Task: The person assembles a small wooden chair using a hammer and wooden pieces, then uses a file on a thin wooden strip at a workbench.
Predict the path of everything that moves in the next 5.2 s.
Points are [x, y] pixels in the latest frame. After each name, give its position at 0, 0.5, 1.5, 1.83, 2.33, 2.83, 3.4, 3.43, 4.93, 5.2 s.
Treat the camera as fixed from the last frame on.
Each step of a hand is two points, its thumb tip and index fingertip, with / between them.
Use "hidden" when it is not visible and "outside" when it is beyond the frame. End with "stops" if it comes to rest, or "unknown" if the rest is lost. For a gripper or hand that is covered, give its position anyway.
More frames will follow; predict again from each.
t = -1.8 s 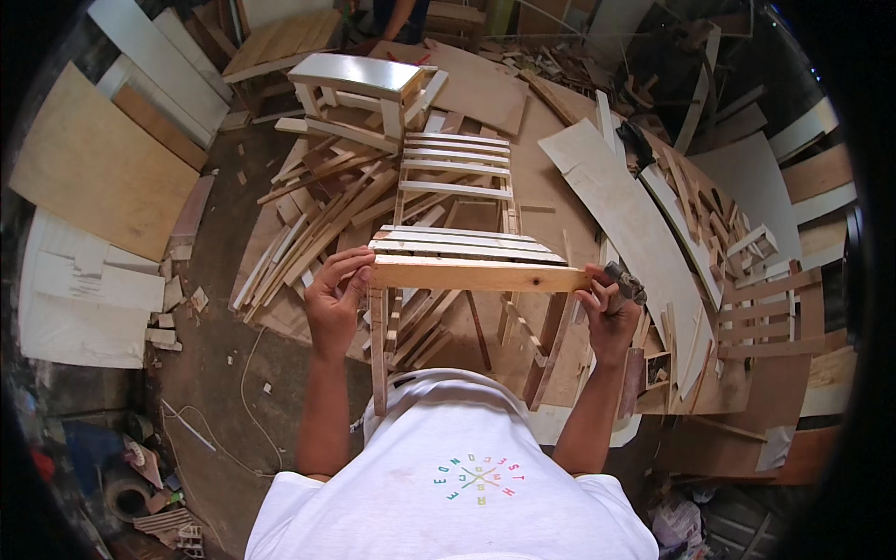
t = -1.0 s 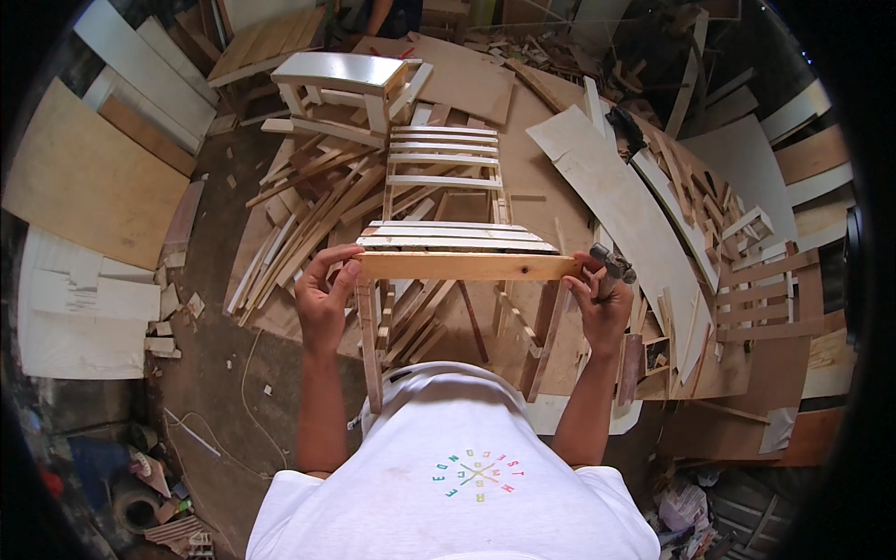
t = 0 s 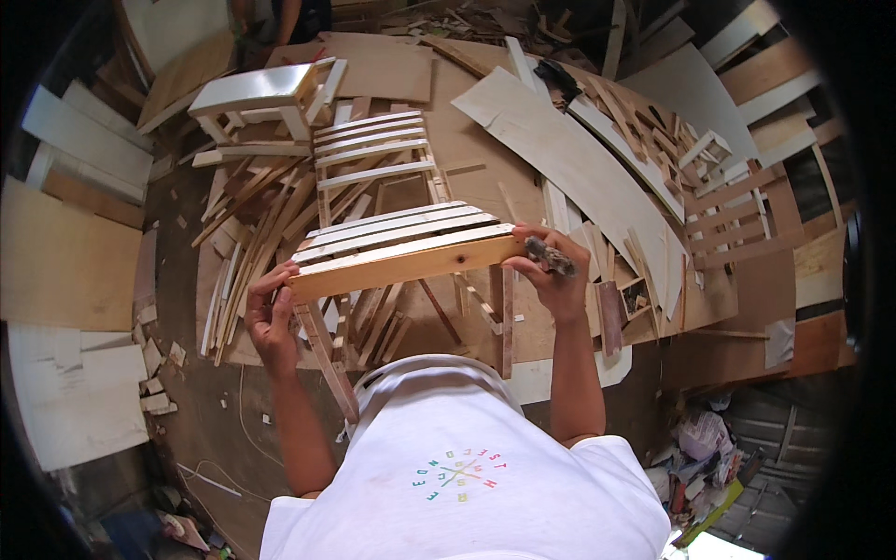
claw hammer: [549, 258] [550, 253] [571, 280] [592, 351] [631, 343] [643, 288] [655, 293] [656, 297] [521, 233] [529, 236]
yellowish wooden slat with a knot: [406, 266] [408, 265] [419, 291] [522, 344] [576, 360] [571, 341] [585, 343] stops
pale wooden slat: [640, 266] [640, 266] [640, 266] [640, 266] [640, 266] [630, 264] [652, 256] [653, 258] [398, 254] [403, 254]
left hand: [286, 289]/[286, 276] [284, 289]/[287, 273] [288, 338]/[267, 296] [466, 379]/[469, 346] [542, 369]/[541, 364] [528, 347]/[514, 331] [544, 367]/[540, 357] [545, 368]/[542, 359] [299, 290]/[283, 268] [298, 294]/[285, 272]
right hand: [505, 261]/[531, 259] [501, 265]/[519, 247] [520, 282]/[549, 292] [575, 335]/[587, 353] [624, 339]/[626, 339] [637, 293]/[643, 291] [647, 297]/[648, 298] [648, 299]/[648, 299] [502, 249]/[522, 234] [503, 258]/[521, 234]

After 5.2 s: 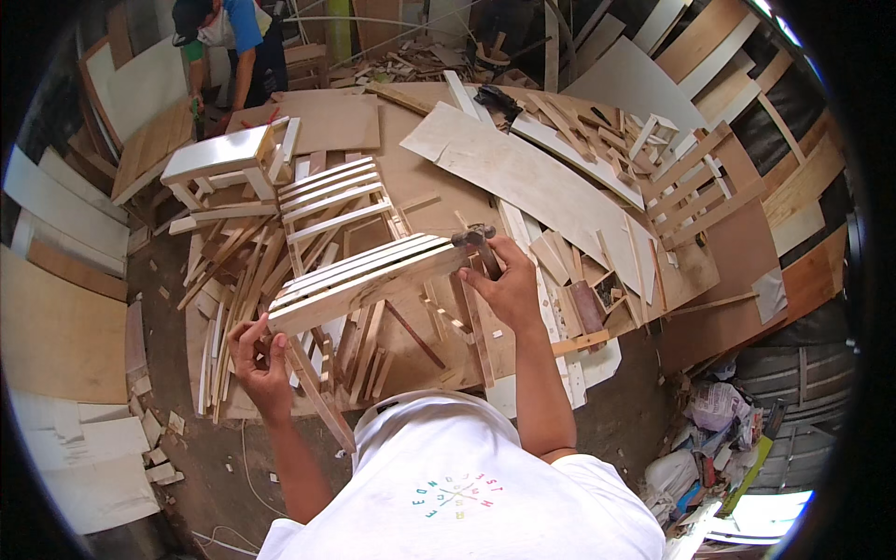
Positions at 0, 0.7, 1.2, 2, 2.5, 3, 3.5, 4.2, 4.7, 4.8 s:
claw hammer: [482, 249] [506, 289] [598, 339] [649, 350] [649, 298] [643, 323] [607, 392] [574, 361] [517, 285] [507, 279]
pale wooden slat: [370, 287] [370, 316] [542, 342] [557, 306] [570, 302] [583, 301] stops
reddish-brown wooden slat: [658, 273] [658, 273] [658, 273] [658, 273] [650, 273] [635, 296] [587, 427] [491, 428] [381, 327] [370, 313]
left hand: [279, 335]/[265, 317] [274, 384]/[265, 385] [489, 390]/[484, 398] [550, 354]/[547, 357] [598, 352]/[599, 347] [611, 348]/[598, 339] [549, 449]/[511, 454] [396, 500]/[369, 472] [293, 372]/[268, 343] [286, 356]/[264, 331]
right hand: [461, 273]/[474, 249] [487, 295]/[494, 285] [611, 324]/[595, 317] [640, 344]/[641, 343] [643, 302]/[650, 299] [640, 333]/[639, 322] [601, 401]/[601, 386] [541, 362]/[544, 357] [480, 301]/[486, 278] [472, 290]/[478, 269]

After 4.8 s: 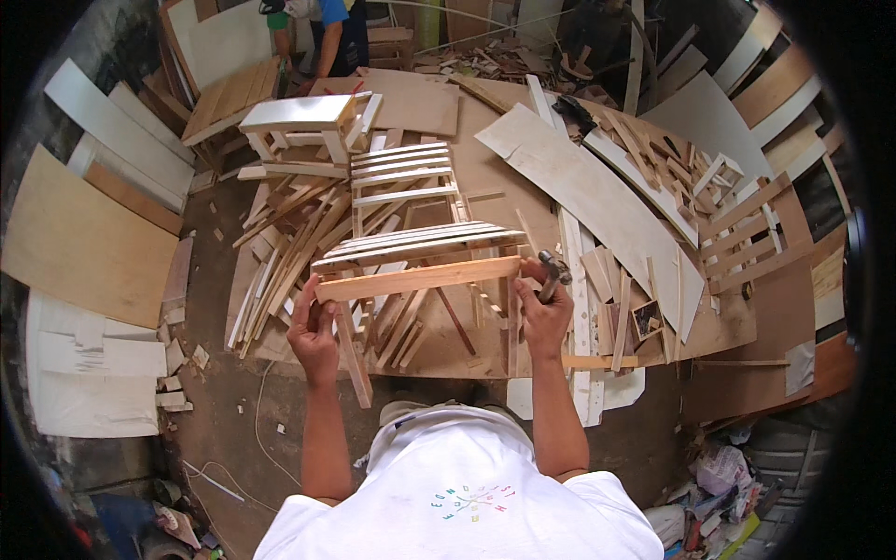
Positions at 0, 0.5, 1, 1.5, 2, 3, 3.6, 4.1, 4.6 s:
claw hammer: [552, 277] [531, 262] [545, 245] [548, 243] [543, 243] [548, 237] [546, 250] [537, 249] [544, 244]
reddish-brown wooden slat: [419, 279] [416, 261] [420, 261] [416, 261] [419, 254] [421, 260] [420, 269] stops
left hand: [331, 302]/[315, 275] [345, 290]/[327, 263] [344, 295]/[330, 260] [329, 277]/[326, 256] [324, 276]/[327, 258] [327, 275]/[331, 259] [330, 285]/[333, 275] [327, 287]/[328, 278] [337, 294]/[331, 280]
right hand: [517, 281]/[526, 262] [512, 263]/[526, 244] [511, 260]/[527, 232] [512, 264]/[523, 235] [506, 263]/[520, 236] [512, 251]/[521, 237] [515, 253]/[521, 245] [508, 267]/[520, 240] [508, 268]/[523, 239]

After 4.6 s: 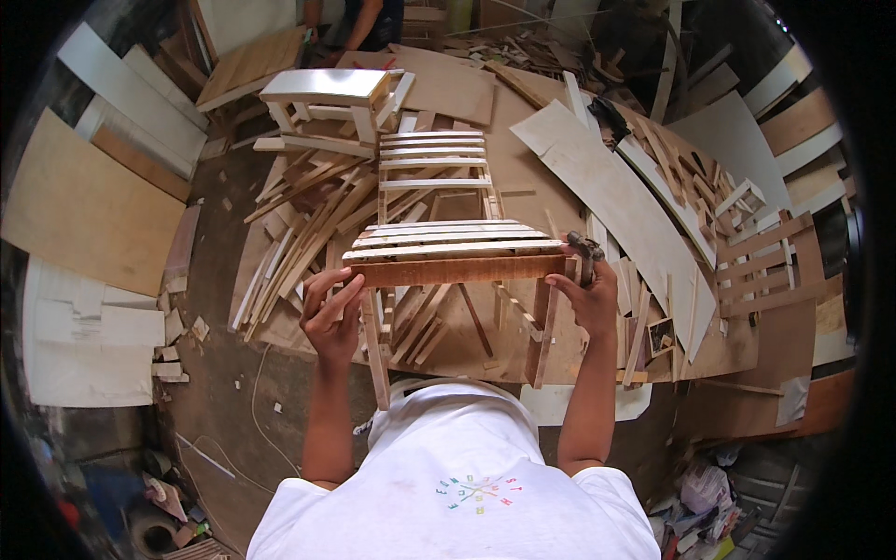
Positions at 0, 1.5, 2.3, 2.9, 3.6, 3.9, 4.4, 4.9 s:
claw hammer: [585, 258] [581, 261] [580, 262] [583, 384] [557, 345] [567, 364] stops
reddish-brown wooden slat: [456, 270] [463, 268] [468, 262] [514, 377] [548, 407] [546, 409] [585, 440] [616, 426]
left hand: [363, 290]/[359, 276] [361, 277]/[359, 255] [377, 274]/[372, 249] [460, 400]/[454, 374] [524, 445]/[525, 419] [526, 444]/[527, 421] [558, 466]/[568, 442] [605, 456]/[602, 440]
right hand: [546, 278]/[564, 249] [553, 279]/[566, 249] [556, 265]/[556, 252] [571, 367]/[570, 368] [541, 361]/[552, 343] [552, 402]/[554, 385] [617, 425]/[619, 413] [635, 403]/[635, 400]

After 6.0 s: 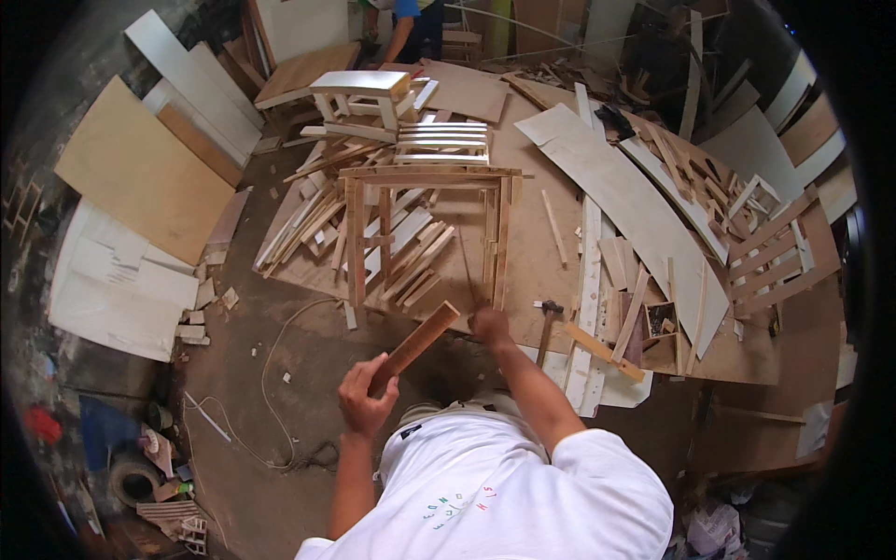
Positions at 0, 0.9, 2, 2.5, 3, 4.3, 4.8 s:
reddish-brown wooden slat: [413, 346] [425, 180] [431, 180] stops
thin red hacksaw blade: [468, 273] [570, 227] [499, 153] [497, 140] [499, 137] [496, 146] [536, 176]
left hand: [392, 379]/[385, 357] [423, 193]/[428, 167] [413, 193]/[420, 168] stops
right hand: [468, 313]/[473, 311] [557, 295]/[554, 297] [516, 239]/[521, 230] [506, 232]/[513, 216] [506, 224]/[511, 218] [507, 227]/[507, 230] [516, 269]/[520, 269]

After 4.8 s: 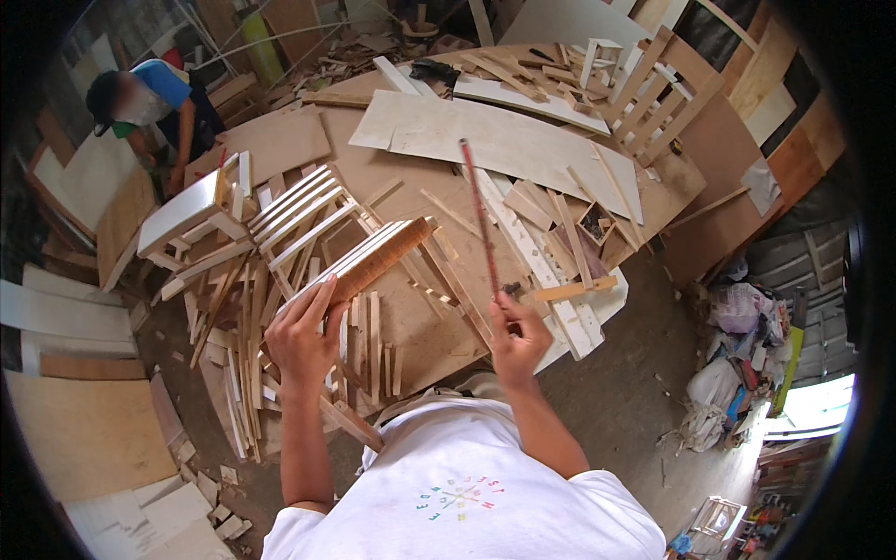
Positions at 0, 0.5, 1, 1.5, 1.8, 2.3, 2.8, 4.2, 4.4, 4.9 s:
reddish-brown wooden slat: [357, 276] [466, 301] [660, 326] [706, 283] [713, 246] [698, 201] [693, 186] stops
thin red hacksaw blade: [482, 221] [575, 280] [725, 347] [736, 291] [739, 260] [730, 231] [710, 191] [700, 183] stops
left hand: [341, 305]/[330, 278] [425, 341]/[422, 307] [640, 346]/[651, 320] [691, 295]/[698, 272] [716, 259]/[721, 238] [703, 204]/[702, 194] [697, 189]/[696, 180] stops
right hand: [495, 305]/[499, 302] [600, 344]/[587, 316] [724, 349]/[714, 349] [728, 286]/[722, 287] [733, 251]/[728, 255] [732, 222]/[724, 221] [714, 195]/[710, 194] [705, 188]/[703, 188] stops

